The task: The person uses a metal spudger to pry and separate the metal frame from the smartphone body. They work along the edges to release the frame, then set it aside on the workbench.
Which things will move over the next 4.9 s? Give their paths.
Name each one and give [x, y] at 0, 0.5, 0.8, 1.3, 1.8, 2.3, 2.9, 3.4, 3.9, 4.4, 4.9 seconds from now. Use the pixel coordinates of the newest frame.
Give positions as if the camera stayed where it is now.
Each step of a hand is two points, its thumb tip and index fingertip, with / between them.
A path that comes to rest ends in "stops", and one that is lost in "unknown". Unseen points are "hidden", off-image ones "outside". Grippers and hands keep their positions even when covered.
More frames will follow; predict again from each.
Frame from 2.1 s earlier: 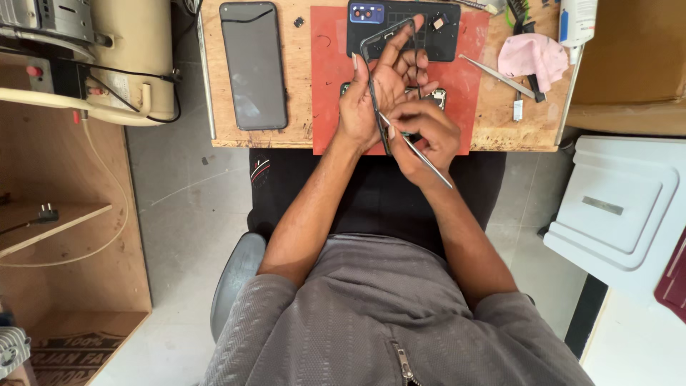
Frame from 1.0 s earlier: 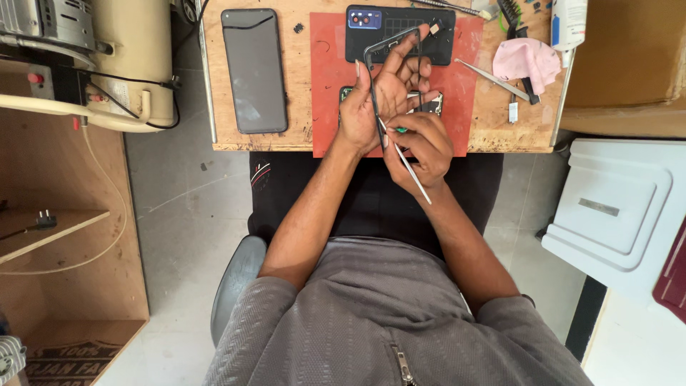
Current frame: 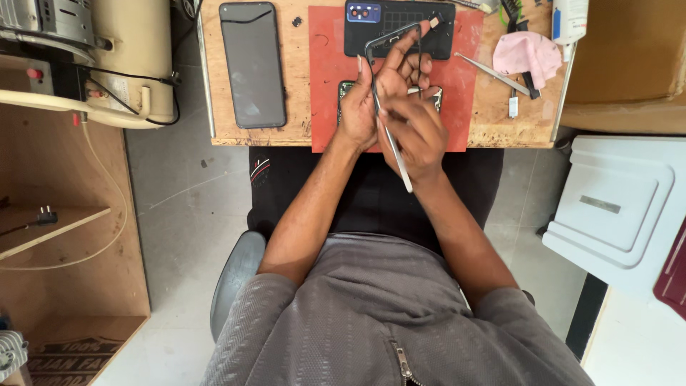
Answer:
black phone frame: [398, 92] [398, 93] [398, 93] [400, 92] [400, 91] [398, 92] [400, 91] [393, 98] [394, 102] stops
metal spudger: [394, 150] [400, 149] [408, 159] [420, 155] [419, 148] [414, 150] [420, 127] [409, 133] [405, 138] stops
left hand: [357, 55]/[421, 32] [357, 59]/[424, 30] [357, 59]/[424, 33] [359, 62]/[426, 36] [358, 59]/[426, 36] [354, 58]/[419, 34] [352, 54]/[411, 29] [357, 59]/[400, 29] [348, 55]/[400, 35] [355, 58]/[403, 49] [355, 56]/[403, 50]
right hand: [379, 113]/[383, 113] [380, 117]/[385, 112] [383, 127]/[386, 123] [388, 128]/[392, 126] [389, 122]/[393, 118] [384, 118]/[389, 117] [389, 106]/[398, 95] [381, 113]/[388, 102] [379, 113]/[383, 104] [377, 106]/[382, 97] [377, 98]/[379, 94]

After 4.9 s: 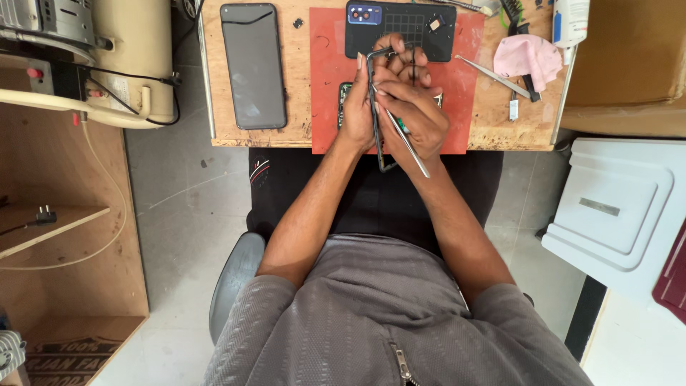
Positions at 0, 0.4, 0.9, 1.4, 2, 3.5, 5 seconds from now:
metal spudger: [402, 134] [401, 150] [397, 152] [398, 148] [397, 126] [407, 127] [414, 129]
left hand: [355, 56]/[404, 51] [357, 54]/[402, 48] [359, 52]/[404, 50] [362, 50]/[408, 53] [363, 56]/[412, 59] [372, 60]/[419, 64] [364, 57]/[415, 62]
right hand: [378, 99]/[380, 94] [378, 112]/[380, 108] [377, 117]/[379, 113] [377, 111]/[380, 108] [378, 93]/[383, 89] [386, 95]/[390, 90] [386, 101]/[389, 92]

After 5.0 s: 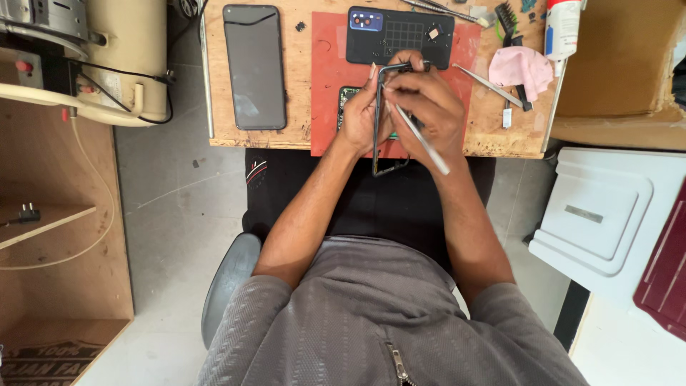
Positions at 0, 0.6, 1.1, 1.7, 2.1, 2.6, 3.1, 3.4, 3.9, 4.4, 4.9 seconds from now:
metal spudger: [417, 133] [434, 136] [425, 122] [421, 120] [404, 128] [401, 127] [404, 124] [404, 126] [404, 126] [405, 124] [412, 123]
left hand: [370, 61]/[419, 67] [370, 65]/[420, 69] [376, 64]/[413, 76] [374, 63]/[426, 65] [366, 65]/[425, 63] [370, 63]/[426, 56] stops
right hand: [390, 105]/[394, 96] [388, 121]/[390, 119] [397, 82]/[404, 79] [392, 83]/[400, 82] [383, 86]/[389, 87] [383, 87]/[389, 87] [390, 81]/[395, 78] [387, 85]/[393, 82] [389, 83]/[395, 77] [395, 84]/[401, 78] [402, 80]/[407, 75]

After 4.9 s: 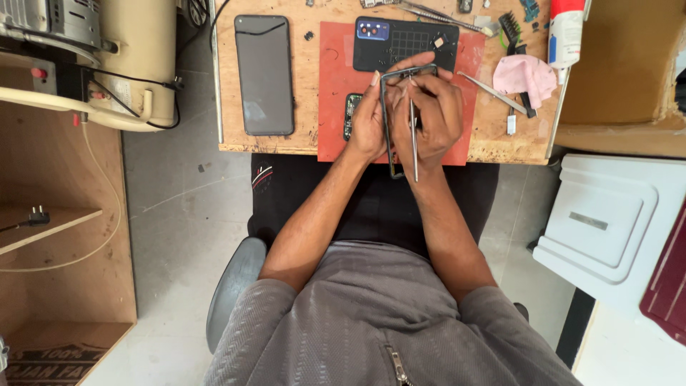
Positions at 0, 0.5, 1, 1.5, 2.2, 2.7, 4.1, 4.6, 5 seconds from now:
left hand: [372, 72]/[428, 61] [374, 73]/[426, 59] [361, 68]/[424, 58] [363, 71]/[423, 58] [361, 72]/[420, 56] [357, 69]/[419, 57] [368, 73]/[424, 62] stops
right hand: [404, 90]/[408, 85] [399, 92]/[410, 90] [396, 91]/[399, 90] [394, 94]/[397, 93] [389, 94]/[393, 96] [382, 101]/[388, 96] [383, 99]/[388, 95] [398, 90]/[402, 88] [397, 92]/[400, 91]

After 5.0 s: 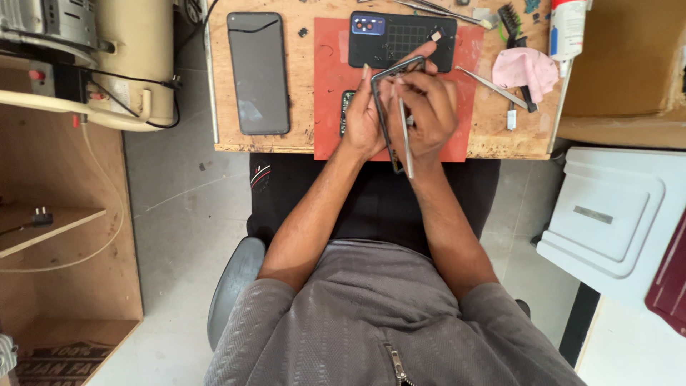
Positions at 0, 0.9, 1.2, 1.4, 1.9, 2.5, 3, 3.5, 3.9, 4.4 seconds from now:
metal spudger: [405, 130] [405, 129] [405, 132] [420, 122] [421, 126] [423, 124] [427, 119] [461, 115] stops
right hand: [394, 88]/[397, 86] [391, 94]/[397, 90] [385, 91]/[392, 89] [411, 78]/[413, 78] [407, 84]/[410, 81] [409, 82]/[414, 77] [424, 80]/[426, 77] [433, 79]/[443, 78] [429, 79]/[437, 80] [427, 80]/[434, 80]

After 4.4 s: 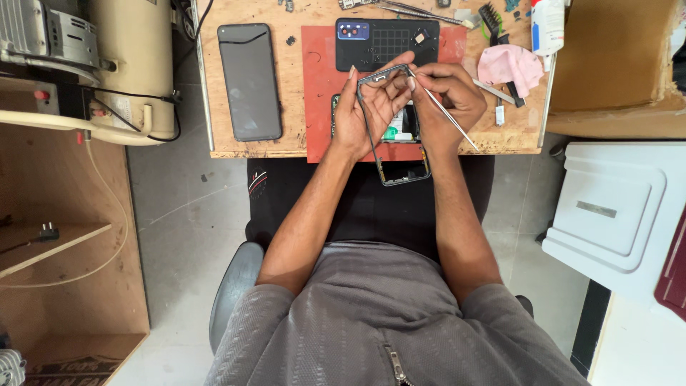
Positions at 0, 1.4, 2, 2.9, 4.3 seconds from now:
metal spudger: [445, 110] [467, 73] [466, 84] [460, 83] [455, 85]
left hand: [351, 66]/[409, 58] [356, 64]/[413, 63] [365, 65]/[424, 68] [370, 66]/[430, 73] [374, 67]/[430, 73]
right hand: [410, 79]/[417, 79] [466, 62]/[460, 63] [469, 85]/[466, 80] [450, 81]/[449, 75] [445, 81]/[441, 75]

